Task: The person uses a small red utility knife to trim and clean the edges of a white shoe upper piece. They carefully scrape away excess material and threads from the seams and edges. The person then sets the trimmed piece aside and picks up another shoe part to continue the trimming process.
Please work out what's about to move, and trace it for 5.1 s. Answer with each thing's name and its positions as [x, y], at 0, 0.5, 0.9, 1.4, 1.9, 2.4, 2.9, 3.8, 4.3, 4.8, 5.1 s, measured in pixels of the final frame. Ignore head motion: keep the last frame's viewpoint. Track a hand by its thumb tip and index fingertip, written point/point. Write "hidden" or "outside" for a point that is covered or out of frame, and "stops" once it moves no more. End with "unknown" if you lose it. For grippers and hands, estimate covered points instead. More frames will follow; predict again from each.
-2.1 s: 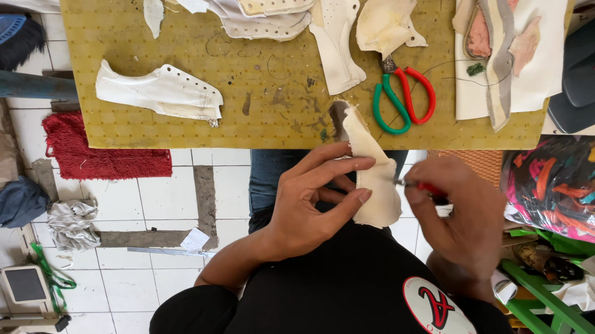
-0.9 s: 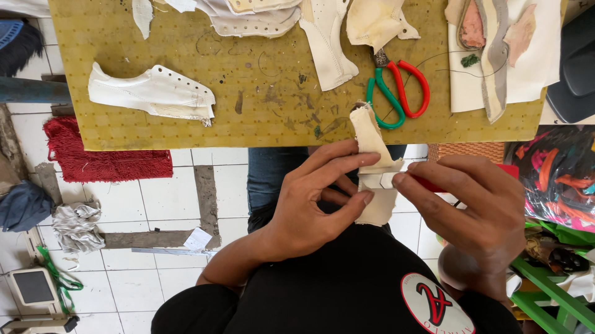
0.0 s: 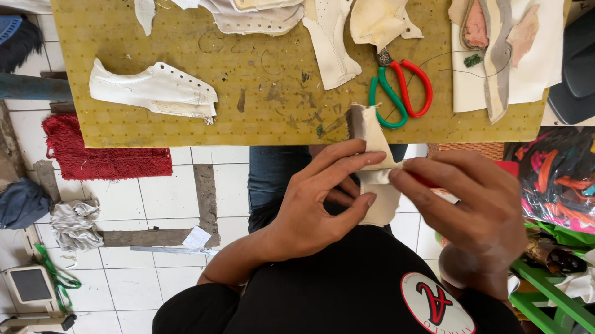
cream shoe upper piece with label: [377, 169] [376, 169] [375, 169] [377, 166] [377, 165] [377, 161] [375, 160] [373, 168] [381, 158] [381, 157] [376, 160]
red utility knife: [432, 176] [425, 179] [426, 177] [435, 177] [425, 175] [430, 174] [418, 175] [433, 171] [437, 180] [446, 182] [441, 175]
left hand: [372, 196]/[381, 158] [370, 198]/[381, 159] [369, 201]/[382, 161] [370, 197]/[378, 155] [372, 194]/[382, 153] [371, 193]/[378, 150] [366, 192]/[379, 150] [357, 195]/[381, 171] [365, 191]/[358, 191] [364, 183]/[365, 172] [364, 191]/[370, 190]
right hand: [404, 178]/[394, 177] [394, 185]/[387, 182] [398, 180]/[389, 179] [410, 174]/[400, 178] [398, 179]/[389, 176] [400, 177]/[391, 175] [391, 179]/[384, 174] [374, 184]/[386, 154] [377, 174]/[386, 163] [383, 178]/[391, 171] [376, 172]/[386, 170]

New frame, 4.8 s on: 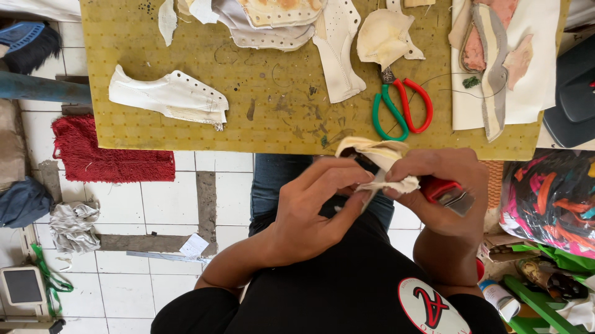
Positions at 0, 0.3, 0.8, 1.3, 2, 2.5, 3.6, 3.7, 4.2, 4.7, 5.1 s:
cream shoe upper piece with label: [384, 167] [379, 169] [377, 181] [363, 173] [365, 175] [367, 175] [375, 164] [374, 161] [371, 175] [350, 147] [365, 154]
red utility knife: [444, 193] [440, 185] [430, 164] [418, 186] [410, 189] [415, 191] [430, 203] [434, 203] [431, 199] [409, 210] [430, 193]
left hand: [367, 190]/[369, 179] [367, 197]/[373, 196] [368, 199]/[379, 194] [359, 191]/[365, 162] [352, 198]/[369, 166] [354, 197]/[371, 165] [359, 190]/[382, 169] [358, 190]/[381, 170] [362, 200]/[376, 168] [352, 190]/[342, 174] [364, 197]/[360, 201]
right hand: [386, 187]/[393, 181] [379, 181]/[389, 179] [372, 169]/[381, 168] [396, 174]/[389, 186] [388, 189]/[383, 191] [396, 183]/[387, 191] [413, 195]/[394, 194] [409, 193]/[395, 194] [373, 198]/[386, 159] [364, 182]/[369, 184] [371, 183]/[381, 179]

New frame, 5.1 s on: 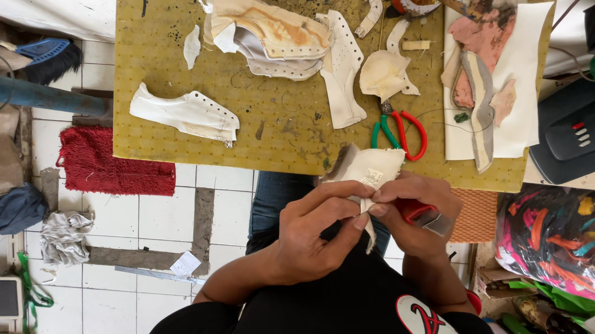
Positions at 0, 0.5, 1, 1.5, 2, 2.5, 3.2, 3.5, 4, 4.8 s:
cream shoe upper piece with label: [365, 176] [356, 171] [352, 174] [352, 176] [347, 176] [352, 179] [355, 177] [356, 176] [371, 171] [347, 168]
red utility knife: [423, 215] [384, 220] [380, 224] [377, 223] [383, 224] [378, 227] [379, 231] [371, 227] hidden hidden
left hand: [363, 214]/[359, 218] [357, 203]/[356, 206] [354, 209]/[357, 211] [354, 214]/[361, 214] [347, 210]/[355, 214] [345, 213]/[356, 217] [344, 213]/[353, 222] [350, 219]/[356, 218] [351, 210]/[352, 206] [349, 198]/[355, 199]
right hand: [370, 203]/[379, 200] [379, 223]/[372, 189] [378, 232]/[366, 195] [368, 229]/[367, 203] [377, 233]/[364, 206] [369, 230]/[361, 208] [367, 222]/[361, 230] [365, 226]/[365, 209] [373, 221]/[366, 202] [369, 221]/[369, 196]

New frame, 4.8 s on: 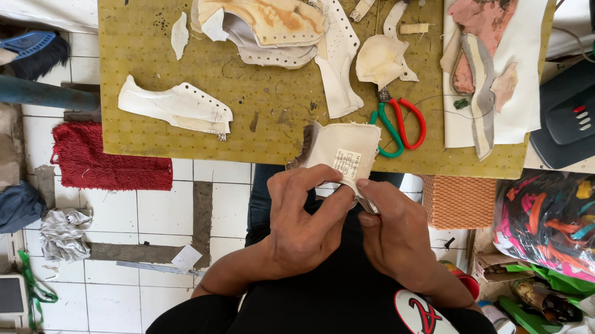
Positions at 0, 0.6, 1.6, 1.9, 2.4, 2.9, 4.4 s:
cream shoe upper piece with label: [342, 159] [347, 157] [357, 167] [356, 165] [366, 173] [371, 170] [362, 170]
left hand: [344, 190]/[351, 190] [345, 196]/[357, 191] [346, 203]/[351, 203] [346, 203]/[350, 202] [352, 209]/[353, 207] [344, 200]/[349, 194] [350, 198]/[357, 195]
right hand: [366, 212]/[366, 187] [377, 220]/[364, 185] [387, 216]/[361, 193] [379, 227]/[366, 192] [372, 228]/[367, 193] [375, 222]/[362, 194] [388, 212]/[362, 190]

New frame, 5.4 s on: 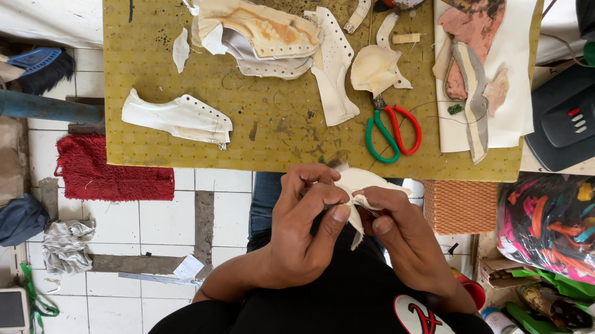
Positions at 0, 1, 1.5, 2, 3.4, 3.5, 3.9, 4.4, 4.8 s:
cream shoe upper piece with label: [359, 188] [367, 190] [358, 180] [357, 177] [373, 191] [373, 190] [367, 187] [375, 190] [372, 189]
red utility knife: [374, 214] [380, 217] [383, 219] [371, 221] [388, 223] [388, 225] [394, 230] hidden hidden
left hand: [340, 205]/[345, 203] [348, 206]/[352, 204] [341, 202]/[351, 204] [335, 201]/[355, 208] [350, 211]/[360, 219] [350, 209]/[359, 217] [342, 216]/[362, 219] [361, 227]/[352, 206] [350, 214]/[354, 207]
right hand: [379, 221]/[360, 197] [382, 217]/[364, 190] [378, 226]/[364, 192] [374, 228]/[359, 196] [395, 233]/[374, 203] [392, 236]/[373, 201] [382, 233]/[368, 202] [378, 232]/[359, 203] [386, 226]/[363, 195]

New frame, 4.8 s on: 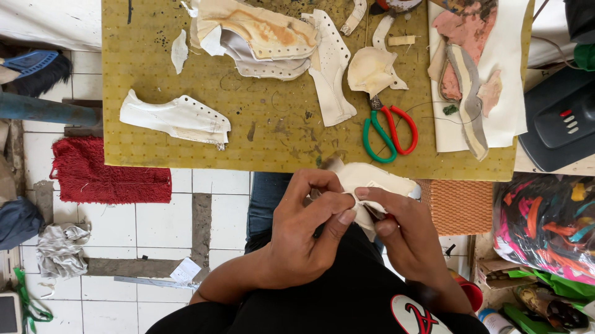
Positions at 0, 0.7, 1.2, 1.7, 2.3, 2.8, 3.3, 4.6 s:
cream shoe upper piece with label: [370, 186] [384, 187] [374, 181] [370, 178] [363, 172] [361, 171] [362, 173] [368, 176]
left hand: [348, 210]/[352, 203] [352, 209]/[359, 208] [353, 204]/[358, 202] [354, 204]/[360, 205] [348, 199]/[360, 206] [338, 202]/[360, 204] [335, 197]/[357, 207] [344, 199]/[361, 211]

